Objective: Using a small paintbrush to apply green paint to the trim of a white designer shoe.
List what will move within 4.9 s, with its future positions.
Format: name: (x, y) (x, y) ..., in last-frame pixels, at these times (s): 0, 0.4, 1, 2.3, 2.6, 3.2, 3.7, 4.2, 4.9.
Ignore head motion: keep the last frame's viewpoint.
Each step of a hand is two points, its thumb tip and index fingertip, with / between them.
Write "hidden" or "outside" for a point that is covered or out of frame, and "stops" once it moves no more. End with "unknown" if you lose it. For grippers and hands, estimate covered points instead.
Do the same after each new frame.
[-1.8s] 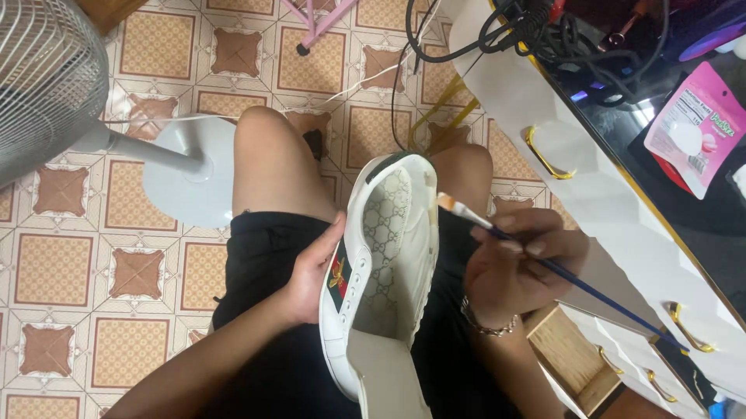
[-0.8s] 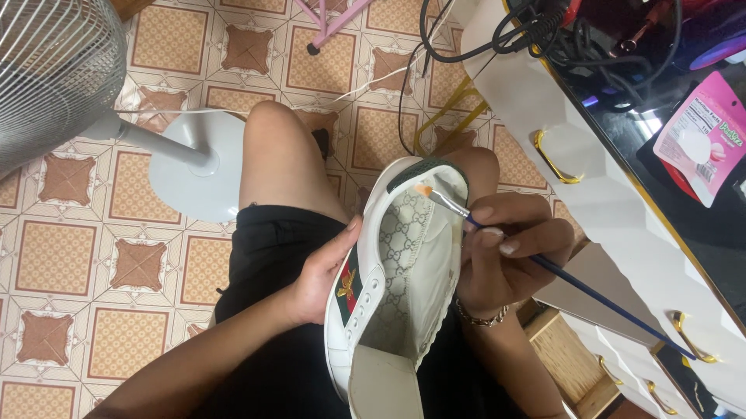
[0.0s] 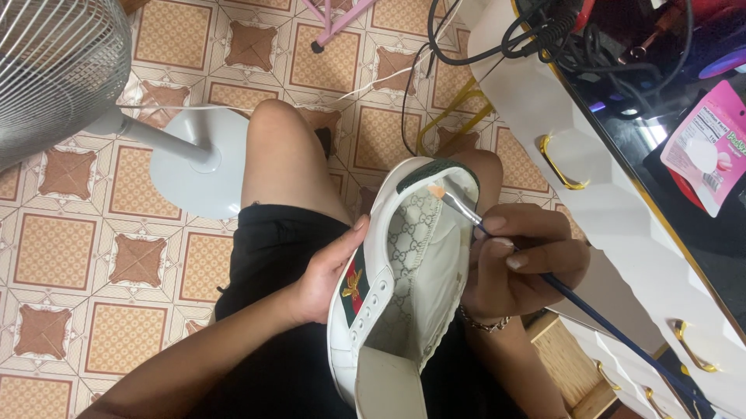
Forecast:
small blue-handled paintbrush: (564, 291) (552, 297) (545, 300) (553, 298) (564, 299) (566, 296) (565, 299) (559, 299) (551, 299)
right hand: (500, 237)/(528, 253) (487, 242)/(519, 259) (480, 240)/(514, 261) (507, 241)/(535, 261) (502, 242)/(533, 259) (512, 235)/(538, 255) (511, 239)/(539, 259) (498, 238)/(531, 255) (498, 232)/(521, 262)

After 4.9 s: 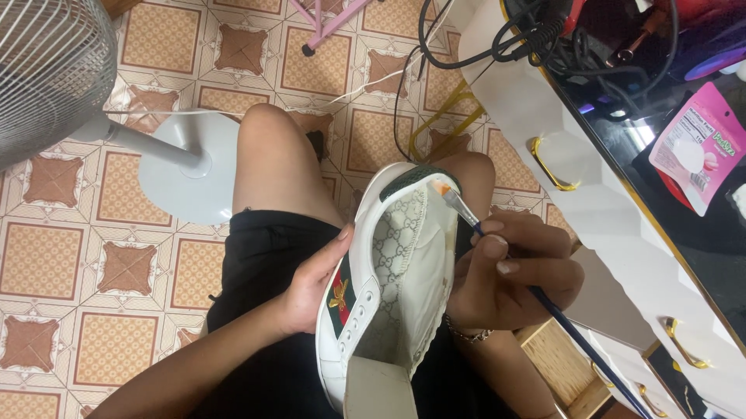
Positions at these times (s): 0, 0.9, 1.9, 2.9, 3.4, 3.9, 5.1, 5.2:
white sneaker with green heel trim: (385, 291) (370, 286) (349, 220) (394, 216) (353, 224) (351, 195) (360, 198) (359, 196)
small blue-handled paintbrush: (543, 300) (585, 293) (464, 281) (542, 181) (631, 242) outside (649, 214) (650, 212)
left hand: (345, 234)/(382, 240) (339, 214)/(409, 233) (259, 204)/(316, 172) (245, 204)/(324, 202) (269, 233)/(307, 229) (286, 220)/(326, 217) (293, 224)/(339, 223) (293, 221)/(339, 222)
right hand: (491, 235)/(513, 264) (536, 243)/(557, 252) (441, 251)/(439, 217) (460, 125)/(460, 116) (684, 188)/(622, 123) outside (644, 207)/(649, 204) (635, 204)/(639, 201)

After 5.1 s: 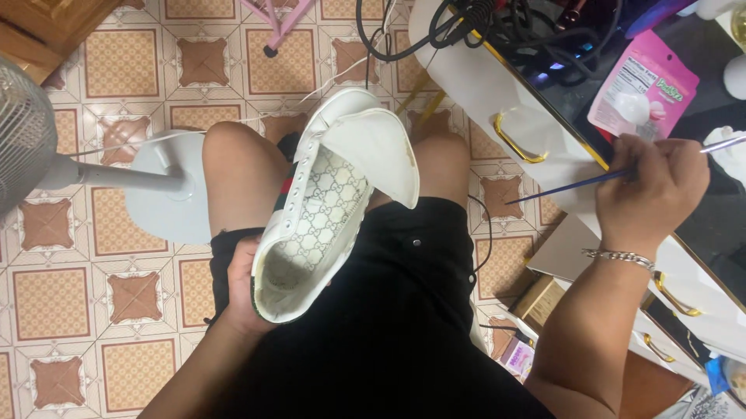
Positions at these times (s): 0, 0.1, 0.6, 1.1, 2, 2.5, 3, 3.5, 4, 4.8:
white sneaker with green heel trim: (329, 200) (327, 199) (328, 204) (349, 200) (365, 185) (388, 173) (387, 169) (360, 149) (323, 146) (345, 159)
small blue-handled paintbrush: (627, 171) (626, 169) (639, 188) (719, 178) (548, 278) (427, 349) (409, 351) (359, 378) (363, 373) (364, 367)
left hand: (263, 238)/(312, 228) (263, 236)/(311, 228) (264, 239)/(310, 226) (285, 231)/(322, 218) (292, 231)/(336, 221) (294, 223)/(341, 216) (290, 222)/(336, 212) (261, 209)/(310, 195) (247, 220)/(272, 201) (239, 224)/(281, 203)
right hand: (622, 163)/(625, 160) (611, 163)/(613, 159) (625, 163)/(645, 137) (668, 119)/(696, 128) unknown

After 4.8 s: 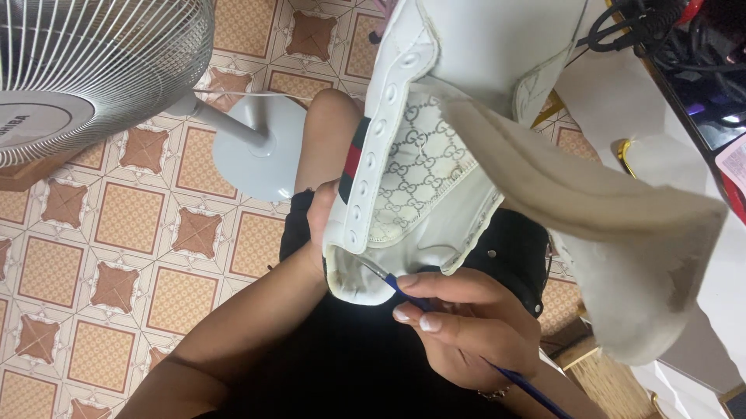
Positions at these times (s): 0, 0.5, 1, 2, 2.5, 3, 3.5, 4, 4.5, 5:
small blue-handled paintbrush: (460, 341) (449, 346) (454, 337) (434, 337) (457, 333) (433, 343) (451, 332) (432, 342) (440, 341) (449, 340)
left hand: (336, 183)/(382, 173) (339, 184)/(385, 175) (337, 184)/(388, 174) (350, 185)/(399, 179) (349, 185)/(397, 182) (351, 187)/(398, 185) (353, 189)/(395, 188) (346, 185)/(395, 181) (347, 187)/(399, 185) (348, 189)/(393, 188)
right hand: (395, 313)/(429, 320) (383, 314)/(409, 321) (388, 307)/(415, 310) (384, 296)/(404, 298) (396, 292)/(413, 295) (386, 296)/(400, 301) (392, 293)/(411, 299) (374, 303)/(397, 309) (378, 296)/(394, 296) (384, 300)/(398, 301)

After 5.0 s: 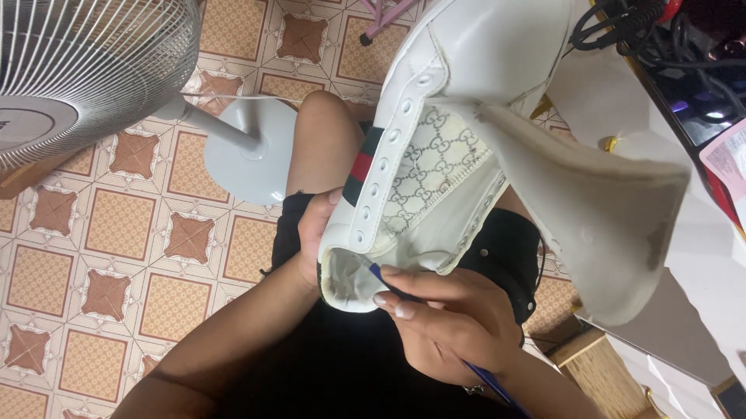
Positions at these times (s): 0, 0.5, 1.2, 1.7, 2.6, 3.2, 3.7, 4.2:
white sneaker with green heel trim: (445, 145) (436, 144) (436, 144) (431, 144) (402, 135) (342, 146) (287, 179) (322, 253)
small blue-handled paintbrush: (441, 340) (434, 341) (435, 339) (433, 340) (519, 344) outside outside (595, 314)
left hand: (340, 191)/(385, 190) (339, 189)/(385, 186) (338, 187)/(383, 184) (334, 189)/(379, 187) (308, 174)/(348, 167) (324, 245)/(350, 210) (327, 294)/(336, 247) (283, 402)/(282, 356)
right hand: (376, 302)/(390, 302) (371, 304)/(388, 305) (369, 295)/(389, 299) (365, 299)/(379, 300) (438, 303)/(473, 312) outside outside (575, 283)/(588, 284)

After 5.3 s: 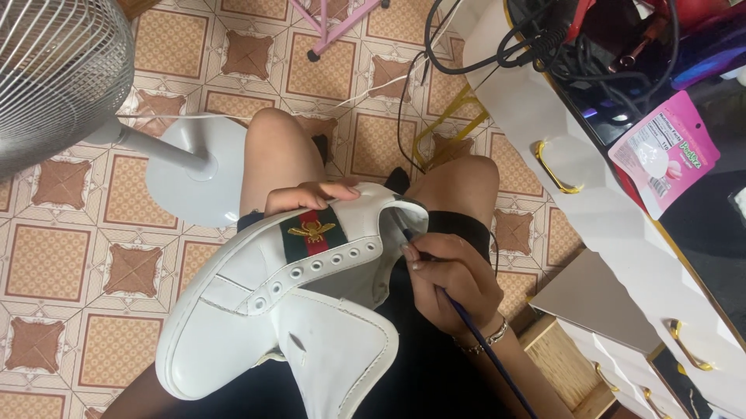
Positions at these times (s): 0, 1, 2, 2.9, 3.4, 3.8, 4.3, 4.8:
white sneaker with green heel trim: (291, 285) (294, 281) (304, 290) (306, 267) (310, 267) stops
small blue-handled paintbrush: (466, 320) (457, 323) (462, 327) (518, 253) (510, 257) (518, 248) (531, 225) (553, 210)
left hand: outside/(252, 400) (290, 390)/(293, 314) (328, 263)/(321, 211) (309, 273)/(321, 210) (285, 248)/(294, 209) (291, 248)/(301, 209) (307, 278)/(327, 211) (314, 291)/(325, 216)
right hand: (409, 246)/(428, 266) (401, 250)/(419, 270) (417, 256)/(433, 279) (419, 216)/(441, 225) (411, 218)/(433, 225) (413, 218)/(432, 227) (423, 216)/(442, 219) (435, 212)/(450, 222)

